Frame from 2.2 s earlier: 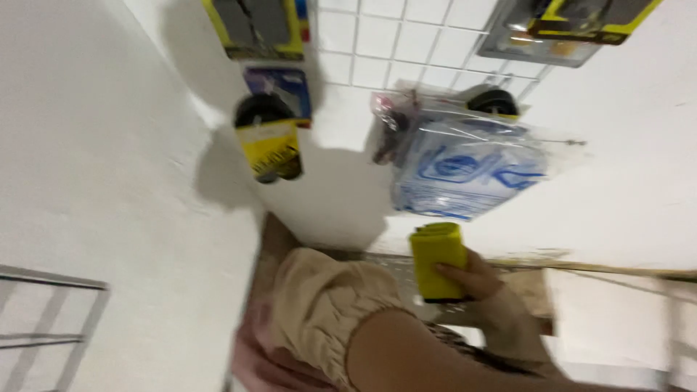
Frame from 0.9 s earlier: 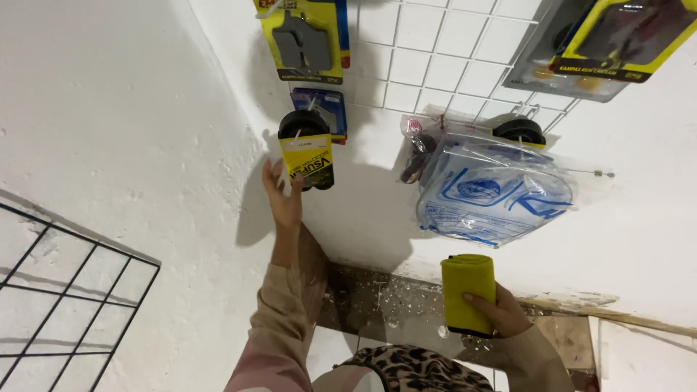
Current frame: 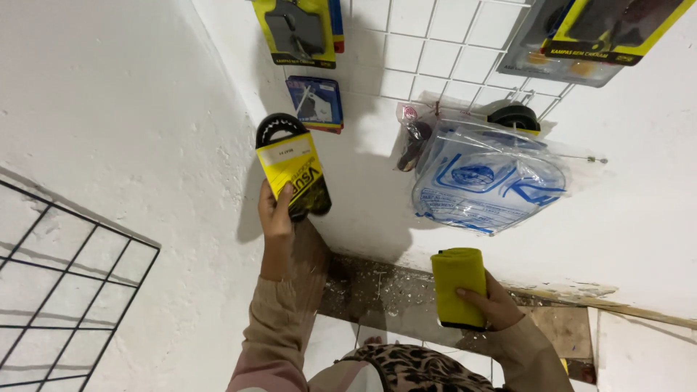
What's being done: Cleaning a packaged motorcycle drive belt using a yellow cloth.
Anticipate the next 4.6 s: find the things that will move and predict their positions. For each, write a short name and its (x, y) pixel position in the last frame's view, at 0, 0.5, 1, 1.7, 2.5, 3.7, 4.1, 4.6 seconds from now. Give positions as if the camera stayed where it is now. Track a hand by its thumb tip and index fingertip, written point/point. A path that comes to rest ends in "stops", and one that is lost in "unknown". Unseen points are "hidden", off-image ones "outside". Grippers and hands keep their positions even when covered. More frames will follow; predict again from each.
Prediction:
yellow cloth with black trim: (460, 287) (460, 267) (419, 250) (428, 246) (369, 262) (344, 245) (354, 243) (372, 246)
black drive belt in yellow VSUPER sleeve: (292, 167) (358, 198) (424, 224) (416, 264) (360, 235) (339, 222) (330, 237) (322, 264)
left hand: (289, 187)/(286, 177) (340, 220)/(337, 204) (381, 259)/(391, 244) (374, 274)/(397, 274) (347, 276)/(366, 265) (325, 256)/(352, 256) (324, 257)/(352, 255) (327, 265)/(354, 266)
right hand: (464, 294)/(464, 268) (458, 274)/(469, 252) (413, 275)/(411, 246) (418, 274)/(417, 247) (359, 282)/(357, 259) (338, 267)/(338, 243) (345, 264)/(347, 239) (361, 266)/(363, 236)

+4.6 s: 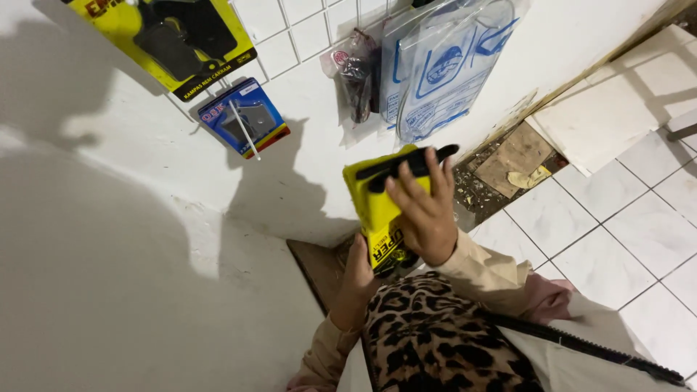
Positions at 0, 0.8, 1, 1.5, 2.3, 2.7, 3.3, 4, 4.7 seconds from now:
yellow cloth with black trim: (390, 187) (381, 209) (383, 210) (394, 190) (392, 204) (392, 196) (377, 233) (397, 210) (393, 220)
black drive belt in yellow VSUPER sleeve: (388, 231) (377, 208) (384, 209) (392, 235) (386, 219) (378, 223) (371, 199) (363, 208) (347, 207)
left hand: (357, 245)/(377, 224) (356, 233)/(378, 216) (360, 234)/(380, 217) (362, 239)/(383, 221) (370, 244)/(385, 221) (359, 238)/(378, 224) (377, 228)/(381, 246) (354, 251)/(371, 232) (334, 238)/(356, 215)
right hand: (396, 211)/(376, 187) (398, 230)/(370, 213) (396, 234)/(372, 212) (414, 207)/(388, 189) (400, 226)/(381, 213) (400, 223)/(380, 212) (394, 248)/(370, 238) (404, 238)/(391, 209) (404, 248)/(387, 223)

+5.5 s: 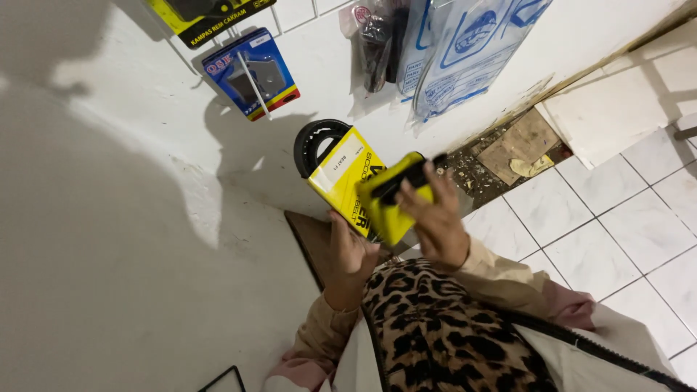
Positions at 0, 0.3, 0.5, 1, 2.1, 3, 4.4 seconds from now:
yellow cloth with black trim: (397, 198) (404, 196) (375, 246) (400, 203) (392, 220) (407, 198) (416, 173)
black drive belt in yellow VSUPER sleeve: (346, 179) (347, 180) (343, 179) (344, 182) (360, 180) (369, 180) (392, 193)
left hand: (332, 215)/(372, 196) (328, 218)/(348, 194) (389, 212)/(403, 196) (323, 217)/(356, 201) (342, 214)/(377, 199) (365, 229)/(362, 196) (360, 220)/(379, 200)
right hand: (402, 225)/(392, 207) (408, 219)/(393, 200) (402, 233)/(385, 219) (410, 222)/(395, 207) (394, 238)/(383, 231) (412, 229)/(396, 212) (404, 215)/(383, 189)

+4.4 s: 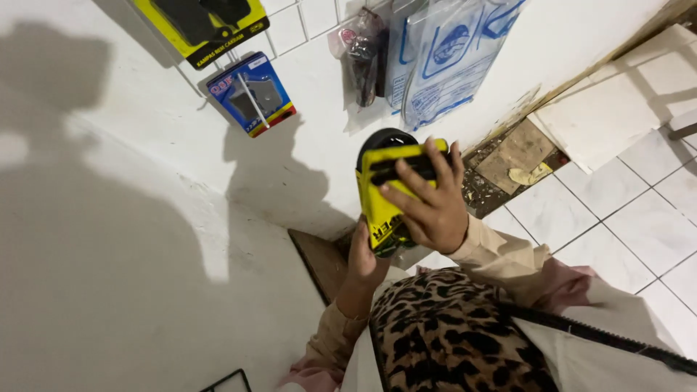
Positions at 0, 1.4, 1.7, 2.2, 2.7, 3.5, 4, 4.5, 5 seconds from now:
yellow cloth with black trim: (403, 177) (418, 171) (409, 179) (395, 204) (412, 180) (404, 179) (405, 182) (419, 166) (404, 184)
black drive belt in yellow VSUPER sleeve: (387, 201) (391, 204) (392, 205) (389, 183) (394, 209) (386, 204) (388, 203) (397, 208) (394, 200)
left hand: (358, 230)/(375, 210) (363, 226)/(379, 199) (364, 227)/(380, 201) (371, 225)/(378, 201) (373, 232)/(383, 206) (362, 226)/(375, 203) (367, 235)/(376, 205) (380, 236)/(380, 206) (378, 232)/(382, 200)
right hand: (395, 219)/(373, 195) (415, 211)/(390, 187) (407, 216)/(382, 201) (404, 237)/(375, 223) (413, 221)/(386, 200) (409, 235)/(378, 207) (415, 224)/(383, 205) (419, 213)/(388, 186) (416, 223)/(384, 204)

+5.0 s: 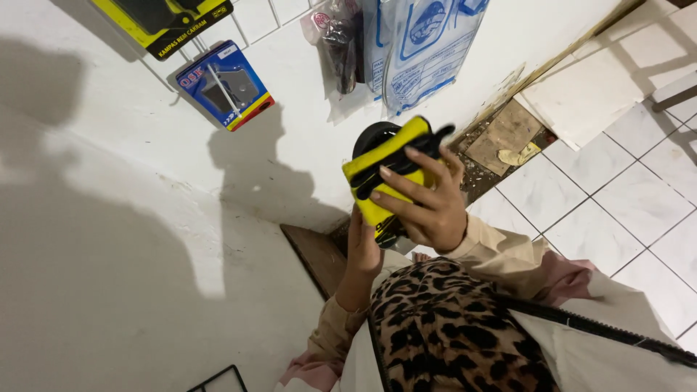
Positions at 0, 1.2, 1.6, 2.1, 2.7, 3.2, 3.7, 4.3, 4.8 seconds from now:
yellow cloth with black trim: (392, 171) (387, 191) (387, 187) (429, 141) (384, 190) (436, 144) (376, 194) (426, 153) (388, 206)
black drive belt in yellow VSUPER sleeve: (384, 187) (388, 170) (392, 170) (394, 191) (391, 171) (394, 188) (394, 168) (390, 190) (377, 176)
left hand: (370, 220)/(372, 188) (371, 225)/(373, 194) (373, 225)/(373, 196) (377, 225)/(378, 195) (373, 227)/(378, 198) (377, 226)/(376, 194) (377, 223)/(382, 201) (372, 224)/(374, 196) (349, 221)/(362, 193)
right hand: (405, 210)/(373, 192) (392, 213)/(387, 185) (390, 210)/(385, 187) (415, 172)/(417, 141) (392, 212)/(384, 190) (422, 171)/(432, 137) (392, 214)/(380, 191) (418, 184)/(418, 156) (401, 220)/(390, 199)

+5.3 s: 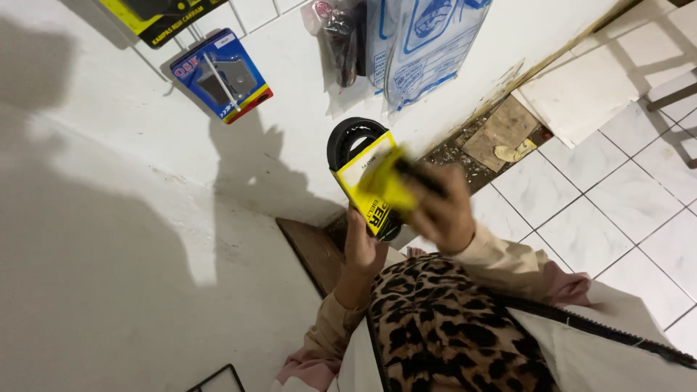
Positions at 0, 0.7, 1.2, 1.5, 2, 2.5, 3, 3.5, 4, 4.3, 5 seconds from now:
yellow cloth with black trim: (399, 183) (391, 212) (405, 190) (407, 185) (385, 229) (385, 225) (409, 196) (396, 204) (387, 228) (397, 210) (422, 195)
black drive belt in yellow VSUPER sleeve: (366, 176) (343, 171) (343, 173) (341, 175) (348, 174) (340, 175) (343, 173) (339, 176) (348, 171) (352, 169) (366, 165)
left hand: (376, 221)/(361, 193) (334, 211)/(350, 186) (334, 213)/(342, 180) (335, 213)/(340, 177) (342, 220)/(354, 192) (326, 219)/(346, 196) (334, 215)/(345, 186) (330, 212)/(340, 183) (338, 214)/(345, 186) (340, 211)/(347, 185) (349, 197)/(357, 171)
right hand: (405, 210)/(397, 188) (391, 224)/(385, 209) (398, 209)/(397, 190) (398, 203)/(397, 181) (390, 240)/(381, 222) (392, 244)/(384, 228) (406, 216)/(403, 195) (394, 221)/(388, 202) (390, 237)/(382, 223) (396, 223)/(392, 205) (411, 210)/(410, 188)

